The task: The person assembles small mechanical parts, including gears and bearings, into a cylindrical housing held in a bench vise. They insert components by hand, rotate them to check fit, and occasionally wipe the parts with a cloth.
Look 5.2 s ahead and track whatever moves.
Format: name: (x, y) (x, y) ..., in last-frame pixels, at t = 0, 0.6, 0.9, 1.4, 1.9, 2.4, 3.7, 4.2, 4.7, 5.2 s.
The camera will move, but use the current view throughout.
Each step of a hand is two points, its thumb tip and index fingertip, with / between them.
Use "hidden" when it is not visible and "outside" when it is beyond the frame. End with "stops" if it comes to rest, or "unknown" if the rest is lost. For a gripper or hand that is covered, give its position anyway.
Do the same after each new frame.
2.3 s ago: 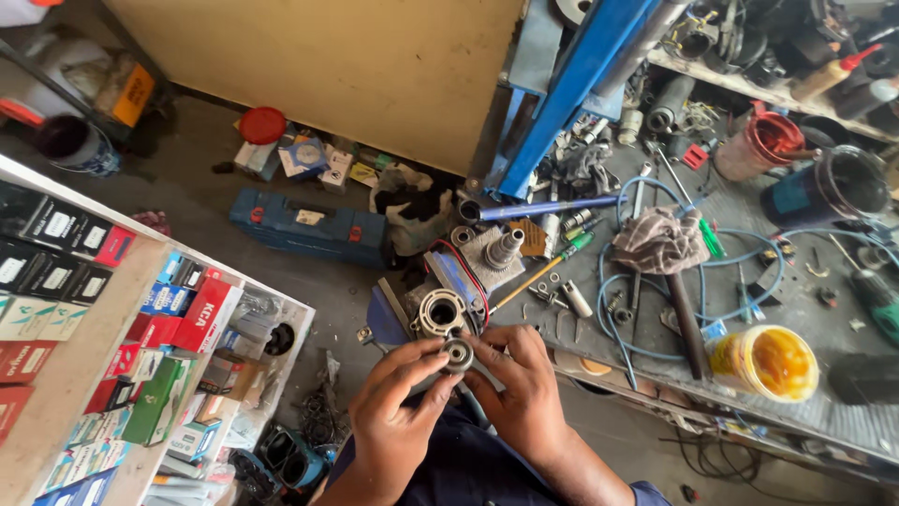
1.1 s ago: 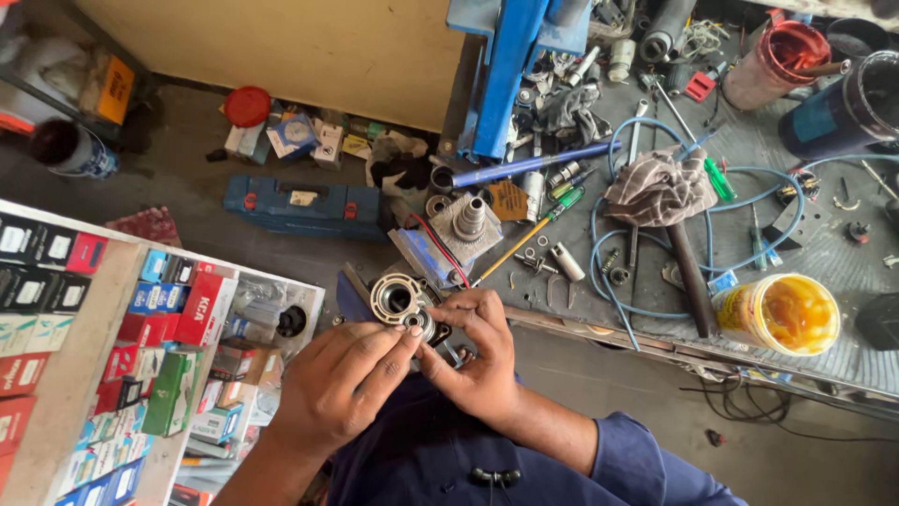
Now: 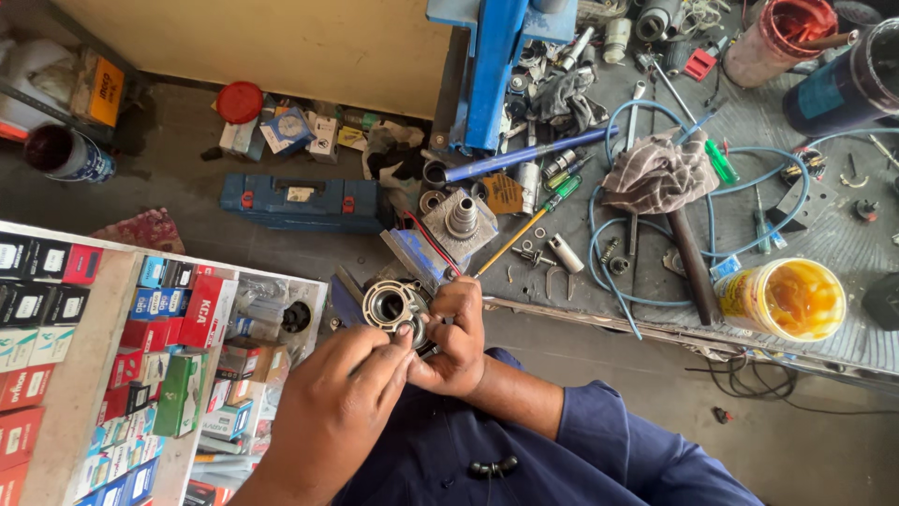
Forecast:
left hand: (406, 362)/(402, 339) (396, 336)/(396, 278) (407, 329)/(403, 263) (388, 349)/(398, 351) (404, 333)/(412, 350) (402, 336)/(411, 355) (406, 340)/(385, 346) (405, 337)/(387, 343) (402, 332)/(391, 336) (404, 330)/(406, 328)
right hand: (399, 347)/(431, 333) (401, 349)/(428, 321) (408, 349)/(428, 322) (432, 328)/(433, 317) (426, 319)/(435, 327) (436, 316)/(437, 326) (435, 322)/(439, 328) (434, 321)/(440, 330) (448, 301)/(442, 308) (437, 313)/(441, 312)

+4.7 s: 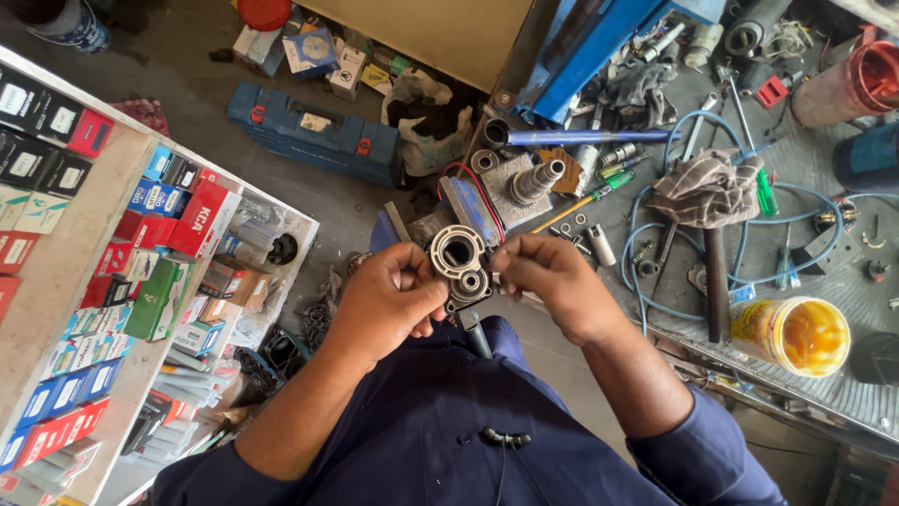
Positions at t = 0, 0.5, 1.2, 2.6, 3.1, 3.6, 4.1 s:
small round metal gear with bearing: (469, 284) (468, 284) (471, 285) (484, 290) (477, 286) (510, 343) (524, 331)
left hand: (443, 284)/(430, 286) (446, 282)/(446, 280) (449, 282)/(455, 283) (448, 293)/(450, 312) (408, 294)/(426, 264) (460, 380)/(507, 356) (501, 359)/(506, 331)
right hand: (500, 264)/(489, 269) (485, 273)/(487, 273) (483, 273)/(492, 274) (496, 287)/(483, 309) (499, 294)/(486, 303) (542, 350)/(519, 350) (484, 390)/(542, 376)

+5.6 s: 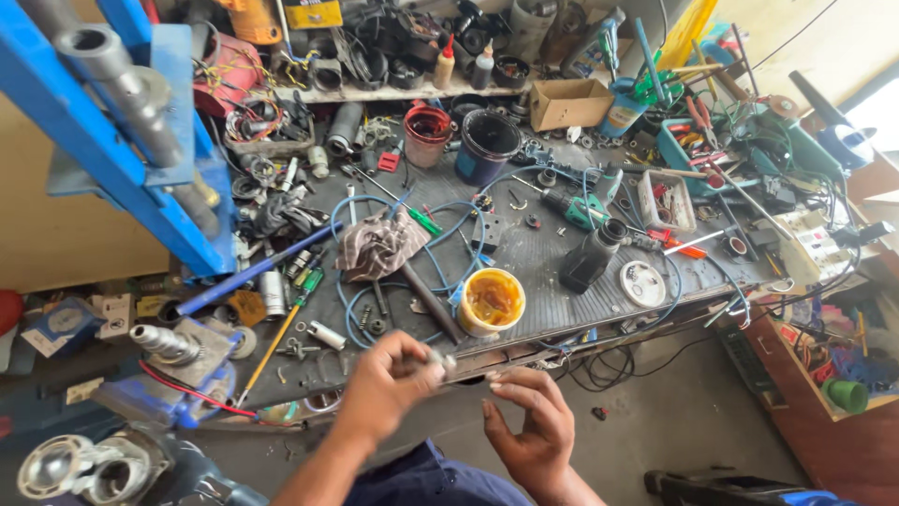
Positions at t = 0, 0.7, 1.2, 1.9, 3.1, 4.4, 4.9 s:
small round metal gear with bearing: (442, 365) (442, 248) stops
brown checked cloth: (379, 245) (409, 236) (445, 275) (544, 240) (579, 241) (310, 207) (324, 212)
left hand: (439, 369)/(428, 360) (428, 239)/(416, 205) (437, 225)/(445, 239) (583, 284)/(571, 253) (626, 293)/(607, 249) (398, 173)/(393, 165) (430, 144)/(424, 129)
right hand: (487, 406)/(497, 390) (520, 351)/(528, 328) (513, 289)/(516, 243) (551, 204)/(551, 192) (600, 196)/(572, 195) unknown

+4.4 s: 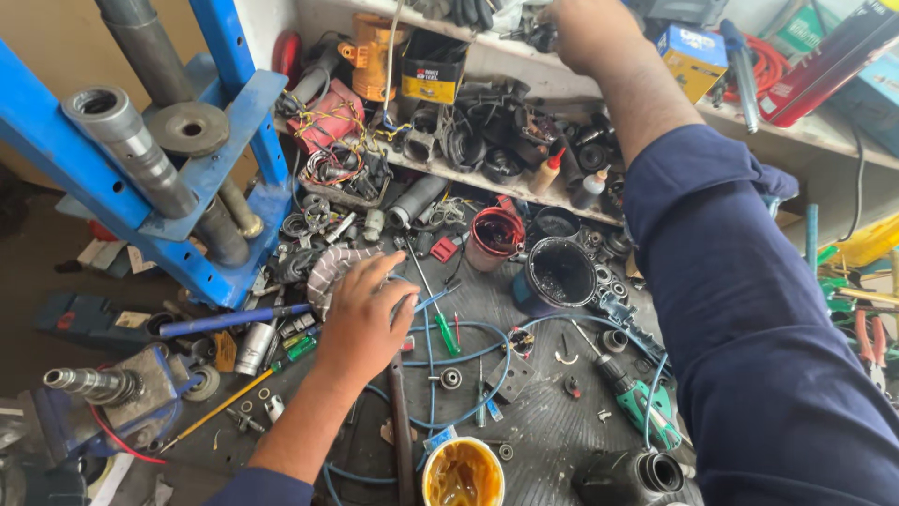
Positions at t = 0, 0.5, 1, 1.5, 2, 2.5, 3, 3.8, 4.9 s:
dark bearing assembly with pin: hidden (555, 53) (531, 366) (518, 432) (533, 433) (438, 459) outside outside outside
small dark toothed gear: hidden hidden (512, 366) (498, 430) (421, 405) hidden hidden hidden hidden
left hand: (412, 301)/(411, 290) (458, 287)/(460, 266) (507, 391)/(510, 353) (493, 454)/(495, 416) (427, 411)/(425, 391) (371, 494)/(367, 470) outside outside outside

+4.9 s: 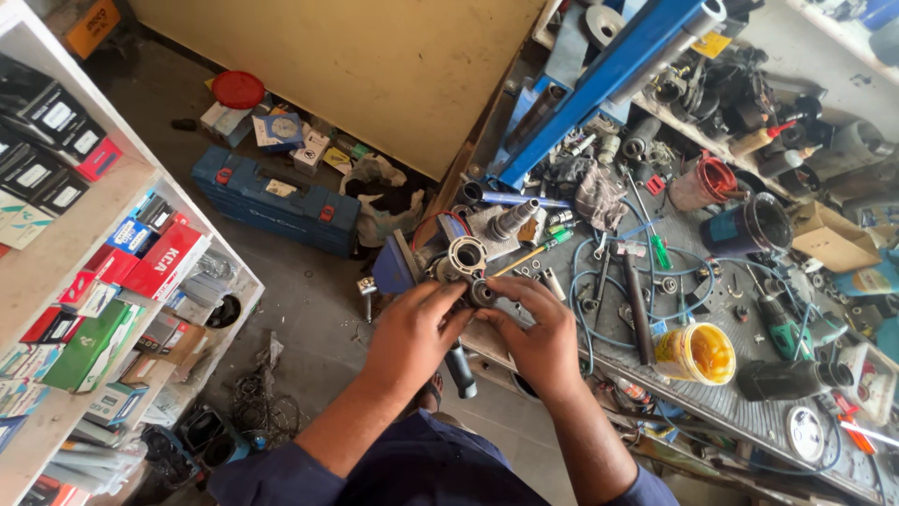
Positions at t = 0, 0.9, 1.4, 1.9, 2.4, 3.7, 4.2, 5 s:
dark bearing assembly with pin: (480, 292) (475, 286) (477, 291) (472, 293) (467, 288) stops
left hand: (469, 313)/(462, 285) (453, 307)/(475, 282) (462, 304)/(477, 288) (444, 311)/(473, 286) (449, 305)/(444, 291) (444, 280)/(447, 304) stops
right hand: (483, 313)/(494, 281) (465, 305)/(494, 279) (456, 306)/(484, 281) (449, 298)/(489, 292) (489, 293)/(490, 278) (474, 273)/(484, 292) stops

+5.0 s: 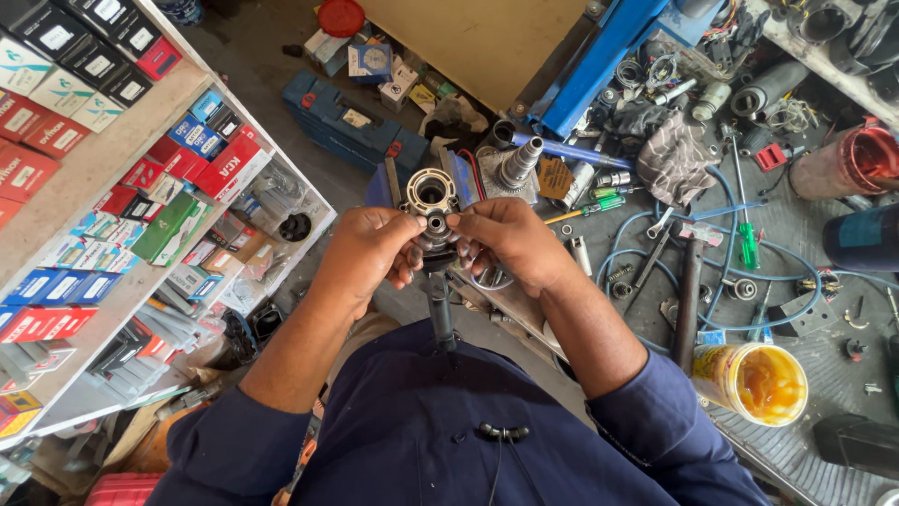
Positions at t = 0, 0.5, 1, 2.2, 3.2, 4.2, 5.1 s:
left hand: (417, 219)/(420, 245) (416, 224)/(423, 249) (402, 219)/(406, 246) (415, 228)/(412, 230) (345, 179)/(345, 165) (355, 214)/(359, 203) (366, 208)/(382, 188)
right hand: (452, 217)/(459, 241) (452, 215)/(459, 239) (478, 221)/(474, 217) (458, 226)/(472, 224) (448, 251)/(427, 231) (457, 260)/(433, 246) (456, 261)/(436, 243)

